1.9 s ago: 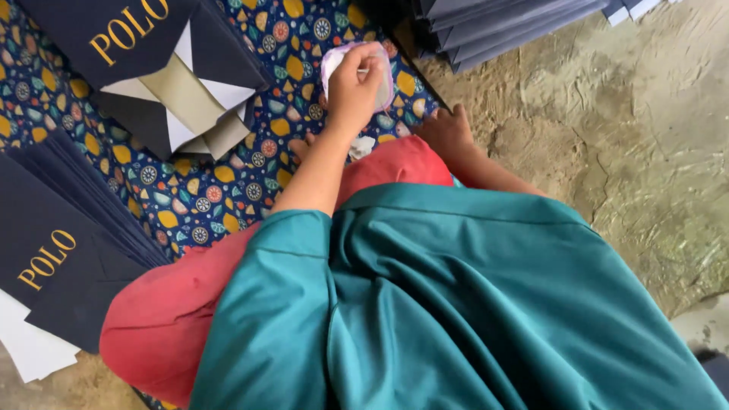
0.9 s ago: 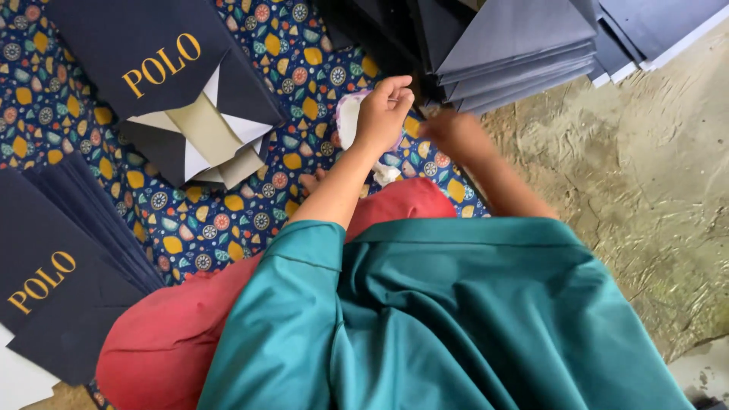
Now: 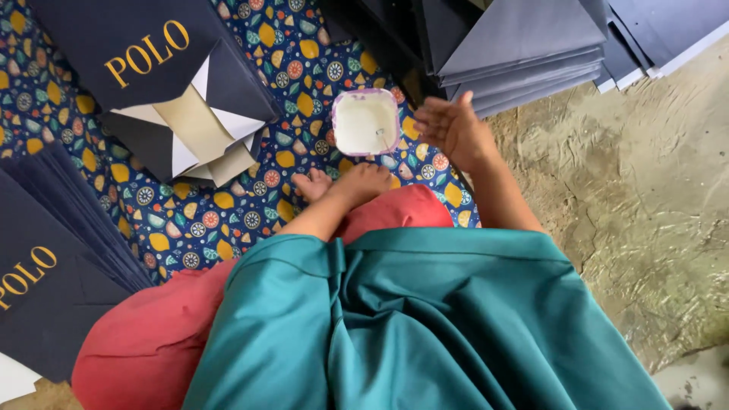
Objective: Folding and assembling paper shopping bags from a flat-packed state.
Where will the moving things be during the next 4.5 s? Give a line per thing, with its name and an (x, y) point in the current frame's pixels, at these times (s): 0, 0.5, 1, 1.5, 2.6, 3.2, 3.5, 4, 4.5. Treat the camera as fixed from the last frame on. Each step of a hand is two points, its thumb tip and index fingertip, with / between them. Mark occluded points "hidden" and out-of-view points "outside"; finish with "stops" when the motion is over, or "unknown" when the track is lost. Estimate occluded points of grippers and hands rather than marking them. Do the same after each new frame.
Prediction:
navy POLO paper bag: (513, 27) (513, 27) (513, 27) (513, 27) (513, 27) (433, 34) (366, 71) outside (9, 359)
left hand: (383, 175)/(383, 183) (390, 123)/(392, 96) (397, 117)/(398, 118) (417, 136)/(417, 133) (371, 99)/(383, 82) (415, 105)/(406, 105) (363, 118)/(329, 93) (120, 238)/(75, 220) (58, 308)/outside
right hand: (467, 94)/(425, 104) (396, 126)/(388, 115) (402, 138)/(396, 123) (404, 152)/(418, 142) (397, 89)/(427, 32) (436, 191)/(432, 167) (445, 199)/(460, 172) (339, 213)/(334, 181) (222, 137)/(230, 138)

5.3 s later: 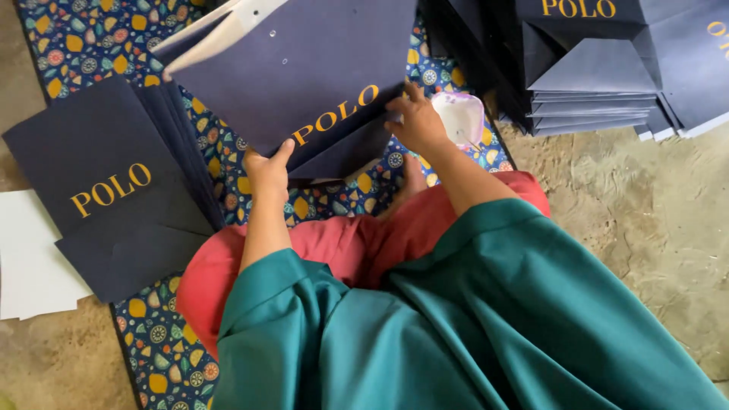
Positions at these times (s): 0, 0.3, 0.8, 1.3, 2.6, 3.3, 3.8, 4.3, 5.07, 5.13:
navy POLO paper bag: (313, 80) (316, 93) (320, 122) (332, 113) (333, 113) (351, 112) (349, 115) (348, 113) (369, 110) (371, 109)
left hand: (294, 139)/(276, 134) (293, 141)/(276, 138) (291, 145)/(274, 138) (295, 138)/(278, 136) (294, 159)/(279, 147) (269, 139)/(255, 134) (270, 142)/(259, 146) (272, 142)/(260, 142) (288, 151)/(291, 131) (289, 154)/(292, 135)
right hand: (387, 128)/(389, 109) (391, 162)/(398, 153) (378, 185)/(358, 171) (373, 180)/(347, 166) (378, 204)/(387, 179) (457, 54)/(463, 35) (472, 41)/(477, 55) (479, 45)/(469, 45) (488, 49)/(472, 30) (494, 45)/(476, 26)

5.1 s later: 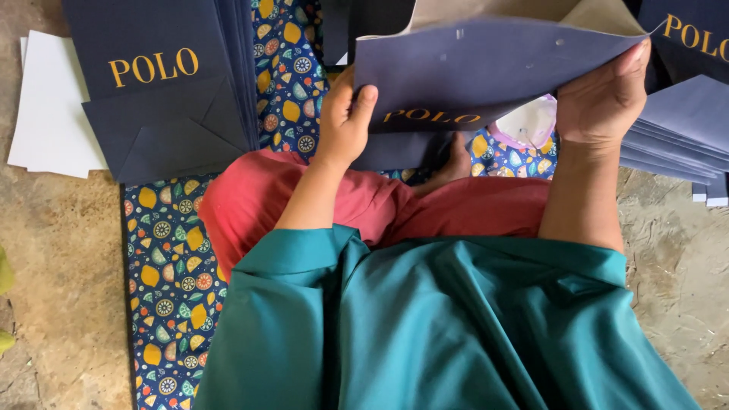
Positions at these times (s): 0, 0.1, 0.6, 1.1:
navy POLO paper bag: (473, 74) (475, 74) (494, 70) (469, 93)
left hand: (372, 89)/(377, 69) (372, 94)/(378, 74) (412, 121)/(416, 103) (437, 123)/(436, 122)
right hand: (636, 49)/(626, 21) (643, 47)/(631, 18) (676, 39)/(699, 9) (504, 57)/(527, 59)

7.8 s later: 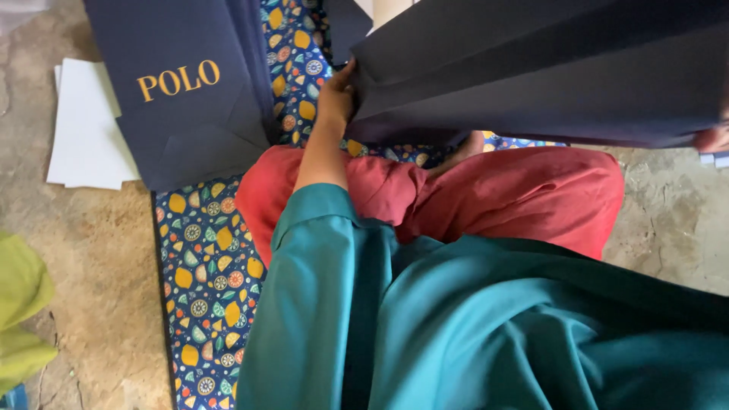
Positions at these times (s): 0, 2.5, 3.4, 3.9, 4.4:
navy POLO paper bag: (535, 74) (383, 39) (332, 72) (323, 56) (330, 53)
left hand: (349, 91)/(353, 59) (320, 14)/outside outside outside outside

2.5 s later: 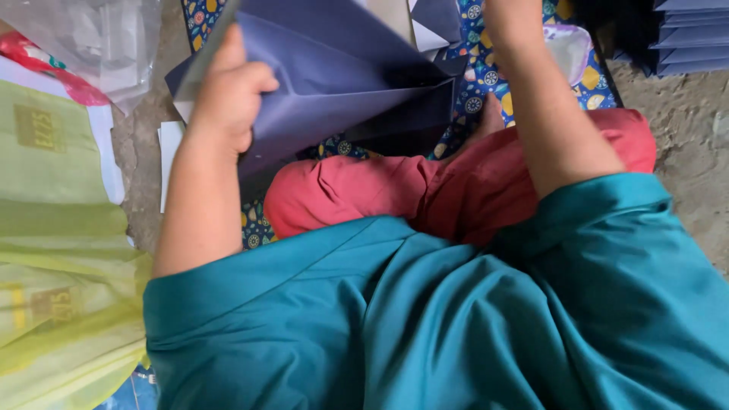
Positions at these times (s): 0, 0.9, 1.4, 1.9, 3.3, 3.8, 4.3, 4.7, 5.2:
navy POLO paper bag: (336, 80) (315, 111) (303, 101) (307, 97) (308, 78) (301, 93) (358, 97) (358, 104) (395, 91)
left hand: (271, 79)/(271, 23) (210, 87)/(210, 79) (161, 85)/(158, 68) (175, 55)/(188, 51) unknown
right hand: outside (432, 66)/(434, 68) (449, 68)/(448, 53) (438, 80)/(431, 72) (420, 118)/(426, 100) (417, 131)/(417, 90) (463, 112)/(460, 97) (460, 64)/(432, 23) outside/(529, 18)

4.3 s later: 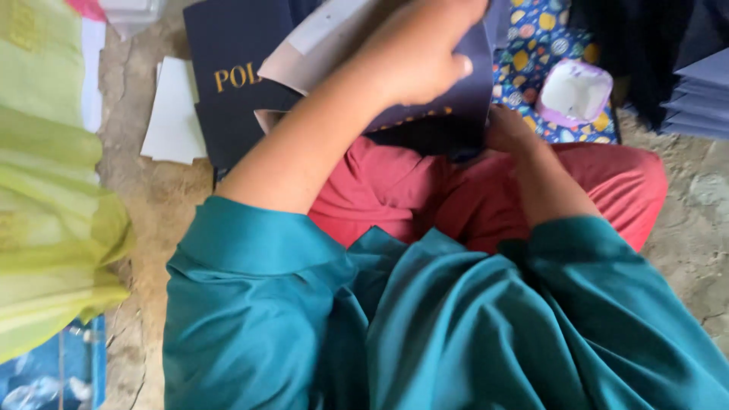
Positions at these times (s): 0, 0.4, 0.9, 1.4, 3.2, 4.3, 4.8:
navy POLO paper bag: (399, 85) (427, 85) (467, 82) (453, 89) (502, 93) (559, 90) (544, 76)
left hand: (466, 61)/(477, 25) (515, 80)/(565, 13) (393, 68)/(394, 37) (368, 126)/(397, 39) (348, 20)/outside (371, 79)/(376, 65) (394, 86)/(391, 67)
right hand: (483, 128)/(482, 113) (553, 68)/(535, 22) (609, 22)/(608, 47) (573, 46)/(592, 47) (498, 72)/(541, 66) unknown

